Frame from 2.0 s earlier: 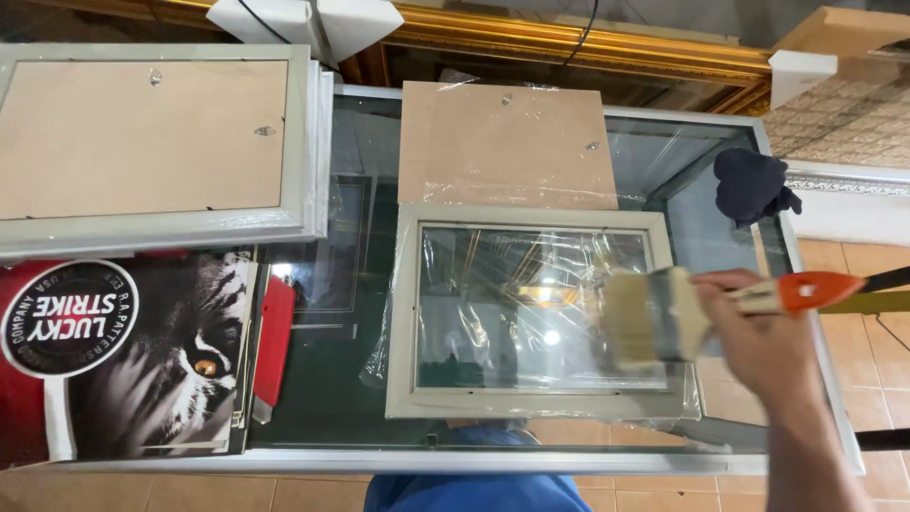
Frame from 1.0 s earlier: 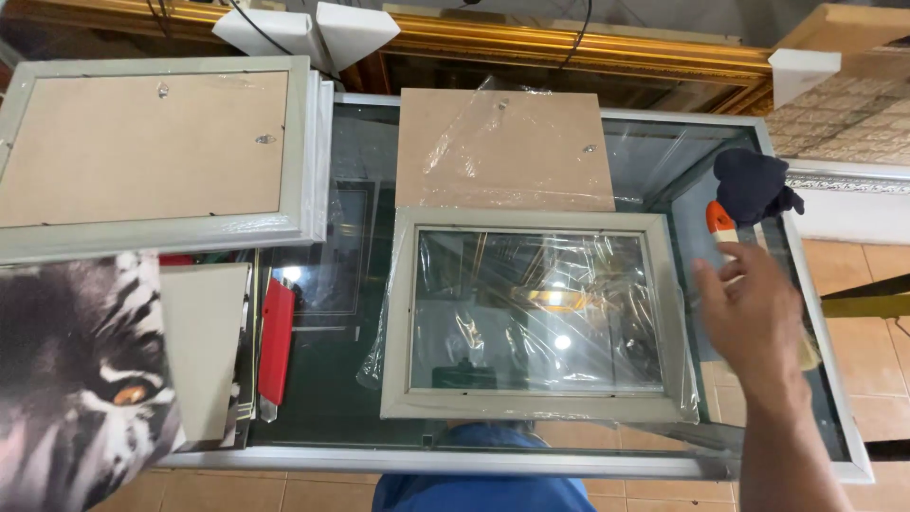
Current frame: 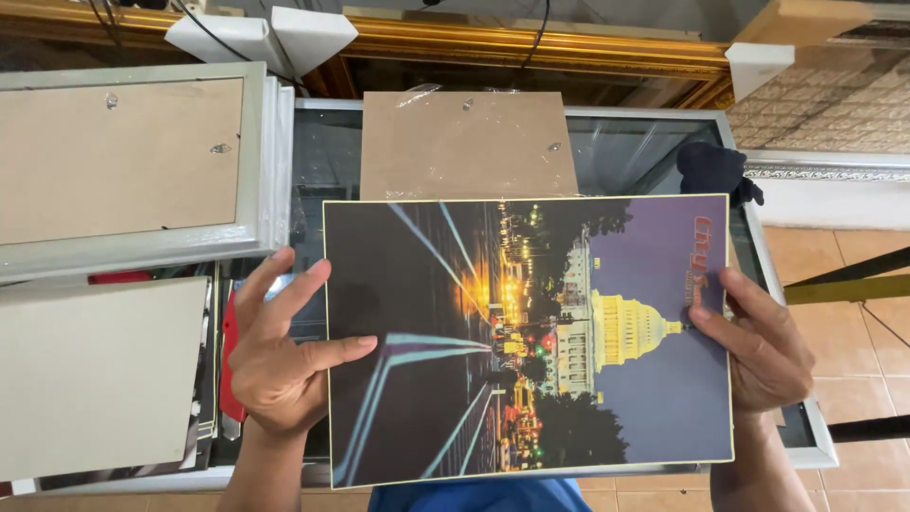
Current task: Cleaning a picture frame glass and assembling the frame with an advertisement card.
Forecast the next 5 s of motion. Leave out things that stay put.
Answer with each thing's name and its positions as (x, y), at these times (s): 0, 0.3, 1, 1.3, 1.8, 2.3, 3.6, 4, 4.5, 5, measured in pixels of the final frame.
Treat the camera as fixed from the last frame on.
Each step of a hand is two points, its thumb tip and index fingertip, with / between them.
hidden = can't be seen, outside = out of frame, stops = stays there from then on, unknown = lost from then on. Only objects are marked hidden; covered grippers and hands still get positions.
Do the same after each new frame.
Lucky Strike advertisement card with city picture: (529, 337) (527, 336) (487, 314) (491, 315) (495, 314) stops
brown backing board with metal hangers: (466, 151) (466, 151) (466, 151) (466, 151) (466, 151) (466, 151) (466, 151) (466, 151) (470, 156) (484, 137)
clear plastic wrap: (469, 164) (469, 164) (469, 164) (469, 164) (469, 164) (491, 168) (503, 277) (488, 327) (498, 316) (493, 319)
left hand: (367, 339)/(370, 348) (369, 338)/(369, 344) (394, 335)/(382, 295) (404, 331)/(384, 289) (468, 289)/(448, 256) (407, 163)/(406, 162) (421, 326)/(430, 319) (400, 392)/(411, 391) (542, 430)/(529, 354) (539, 430)/(528, 368)
right hand: (690, 325)/(701, 315) (692, 325)/(702, 321) (585, 331)/(594, 315) (570, 326)/(598, 295) (530, 302)/(531, 249) (578, 166)/(578, 164) (591, 212)/(543, 155) (592, 352)/(573, 337) (544, 134)/(583, 125) (585, 91)/(588, 87)

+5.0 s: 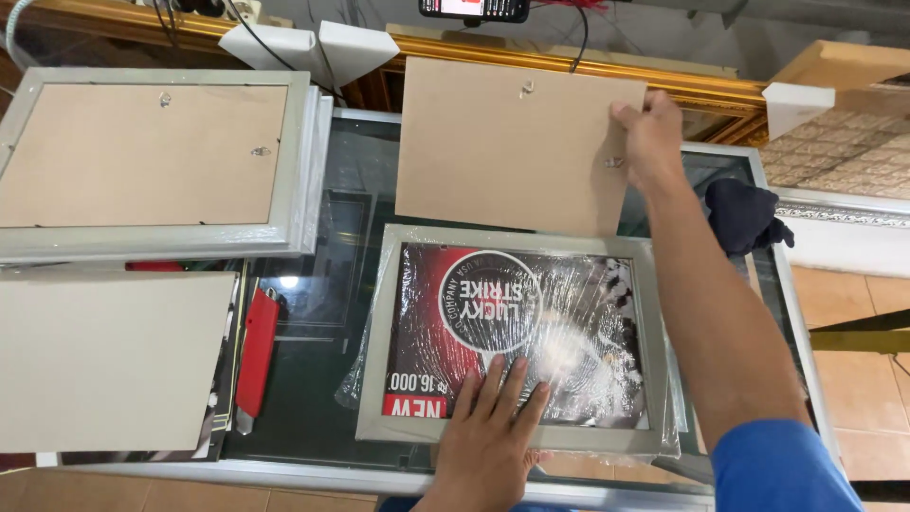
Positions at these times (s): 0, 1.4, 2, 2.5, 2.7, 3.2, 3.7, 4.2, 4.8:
brown backing board with metal hangers: (515, 148) (513, 328) stops
left hand: (551, 452)/(543, 387) (484, 441)/(479, 401) (438, 391)/(409, 337) (438, 236)/(440, 226) (432, 225)/(438, 227) (415, 243)/(415, 235) (391, 314)/(383, 320) (387, 316)/(385, 329) (435, 409)/(438, 401)
right hand: (622, 108)/(626, 104) (544, 431)/(583, 343) (563, 419)/(612, 351) (594, 251)/(593, 239) (596, 249)/(596, 247) (619, 254)/(623, 260) (639, 331)/(641, 344) (649, 336)/(648, 338) (585, 425)/(581, 411)

